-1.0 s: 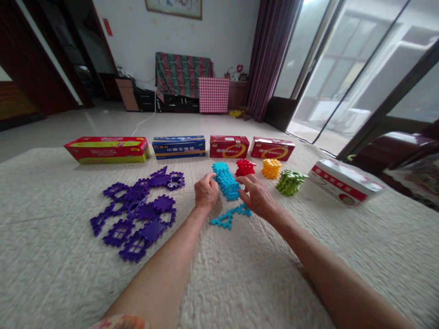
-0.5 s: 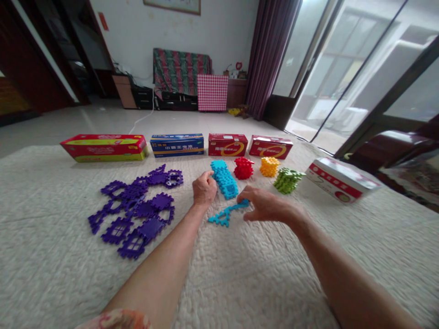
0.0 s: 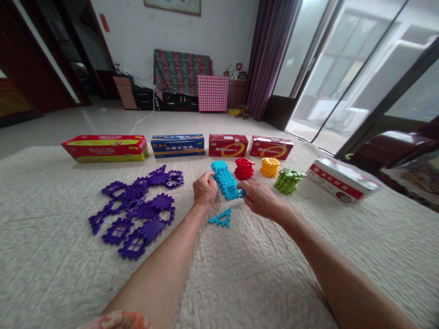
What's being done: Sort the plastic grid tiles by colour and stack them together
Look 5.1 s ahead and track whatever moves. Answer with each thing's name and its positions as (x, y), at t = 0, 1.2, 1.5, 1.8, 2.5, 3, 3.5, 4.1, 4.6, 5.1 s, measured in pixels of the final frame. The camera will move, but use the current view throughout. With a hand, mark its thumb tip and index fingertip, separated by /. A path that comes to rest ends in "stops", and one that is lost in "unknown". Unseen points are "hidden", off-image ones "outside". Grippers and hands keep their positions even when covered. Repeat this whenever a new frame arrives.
light blue triangular tile: (222, 219) (220, 218) (229, 218) (229, 223) (241, 227) (234, 197) (232, 199) (235, 199) stops
pile of purple grid tiles: (138, 208) (138, 208) (138, 208) (138, 208) (138, 208) (138, 208) (138, 208) (138, 208) (147, 207) (152, 208)
left hand: (210, 180)/(215, 173) (210, 180)/(215, 173) (210, 179)/(215, 173) (210, 180)/(215, 173) (209, 180)/(215, 173) (210, 180)/(215, 173) (210, 179)/(215, 173) (210, 179)/(215, 173) (131, 174)/(134, 168) (156, 181)/(155, 177)
right hand: (248, 195)/(239, 193) (229, 222)/(222, 215) (235, 218)/(230, 214) (240, 222)/(225, 212) (246, 221)/(241, 221) (244, 195)/(240, 199) (240, 195)/(236, 194) (226, 200)/(219, 201) (202, 201)/(196, 198) (202, 199)/(198, 195)

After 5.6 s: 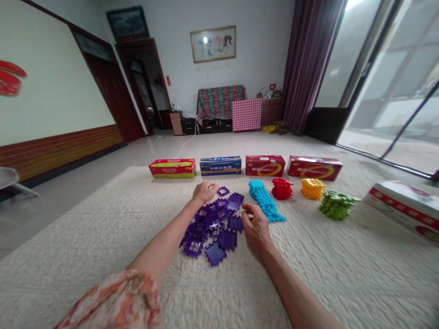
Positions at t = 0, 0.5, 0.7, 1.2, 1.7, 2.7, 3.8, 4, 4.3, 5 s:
left hand: (217, 186)/(217, 187) (231, 189)/(228, 187) (237, 193)/(239, 192) (193, 198)/(196, 197) (211, 208)/(214, 204) (215, 209)/(218, 205) (212, 201)/(217, 202) (208, 199)/(213, 199) (211, 199)/(215, 200) (207, 196)/(213, 198)
right hand: (244, 211)/(241, 207) (242, 212)/(240, 203) (241, 213)/(241, 201) (238, 214)/(237, 204) (239, 215)/(238, 204) (239, 218)/(236, 206) (241, 218)/(237, 207) (239, 218)/(236, 207) (235, 220)/(236, 207) (232, 221)/(232, 208)

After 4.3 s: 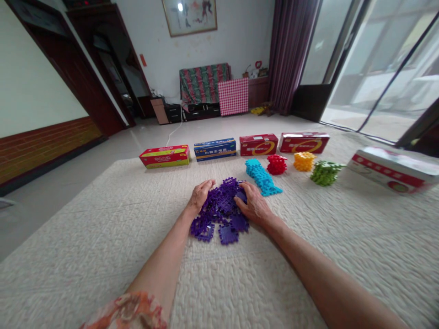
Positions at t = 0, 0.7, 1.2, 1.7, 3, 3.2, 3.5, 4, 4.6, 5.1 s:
purple square frame tile: hidden hidden hidden hidden hidden hidden hidden hidden (238, 192) (230, 176)
left hand: (211, 181)/(215, 182) (207, 179)/(212, 180) (207, 181)/(213, 182) (209, 181)/(215, 182) (209, 176)/(212, 177) (208, 175)/(212, 175) (206, 174)/(210, 174) (199, 169)/(201, 169) stops
right hand: (237, 197)/(236, 185) (234, 199)/(233, 187) (234, 201)/(233, 189) (226, 243)/(220, 212) (227, 189)/(223, 187) (227, 191)/(223, 190) (229, 186)/(227, 188) (216, 187)/(212, 183) (245, 190)/(240, 192) (234, 171)/(232, 175)

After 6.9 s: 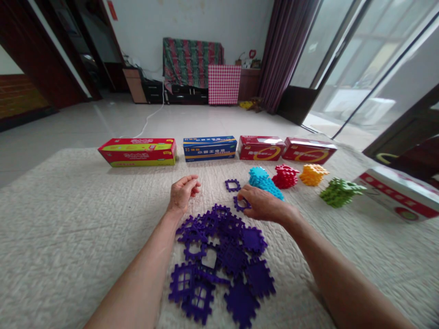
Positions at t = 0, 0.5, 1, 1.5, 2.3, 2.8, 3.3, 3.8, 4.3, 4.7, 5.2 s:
purple square frame tile: (241, 203) (232, 184) (231, 183) (231, 183) (231, 183) hidden hidden hidden hidden hidden hidden
purple square cut-out tile: hidden hidden hidden (229, 222) (227, 201) (232, 186) (232, 181) stops
purple square window tile: hidden hidden hidden hidden (219, 217) (219, 217) (219, 217) (219, 216) (219, 208) (229, 212) (232, 198)
right hand: (248, 210)/(241, 204) (240, 187)/(229, 181) (234, 199)/(227, 196) (227, 212)/(224, 214) (236, 208)/(227, 203) (238, 194)/(228, 187) (240, 186)/(230, 179) (221, 219)/(221, 214) (224, 206)/(224, 207) (235, 217)/(229, 214) (239, 204)/(230, 199)

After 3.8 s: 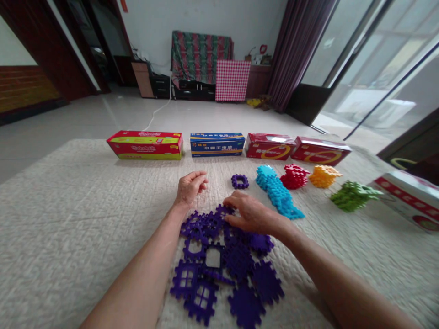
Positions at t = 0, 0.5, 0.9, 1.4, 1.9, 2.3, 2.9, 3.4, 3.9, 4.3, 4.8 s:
purple square window tile: (224, 213) (225, 205) (235, 210) (239, 196) (241, 179) stops
left hand: (207, 175)/(207, 174) (208, 176)/(206, 174) (208, 176)/(206, 174) (209, 176)/(207, 174) (209, 176)/(208, 174) (207, 176)/(206, 174) (198, 211)/(200, 203) (210, 226)/(211, 215) (209, 226)/(210, 216) stops
right hand: (227, 215)/(226, 211) (231, 203)/(230, 203) (241, 215)/(235, 211) (246, 202)/(237, 196) (246, 182)/(240, 176) (251, 196)/(243, 195) (253, 271)/(257, 227) (237, 313)/(247, 237) (237, 306)/(249, 242) (237, 301)/(247, 244) (242, 296)/(250, 248)

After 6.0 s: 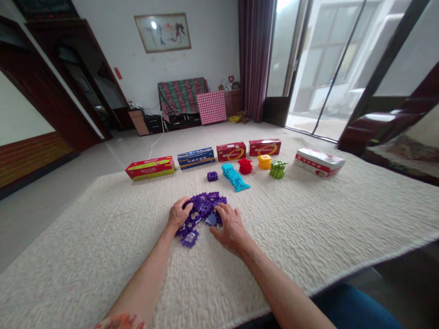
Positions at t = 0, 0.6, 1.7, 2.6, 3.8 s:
purple square window tile: hidden hidden (215, 189) (211, 174) (212, 175)
left hand: (191, 204)/(192, 200) (192, 184)/(194, 187) stops
right hand: (213, 228)/(213, 208) (215, 228)/(213, 208) (218, 187)/(215, 183) (215, 178)/(210, 172) (219, 209)/(219, 201)

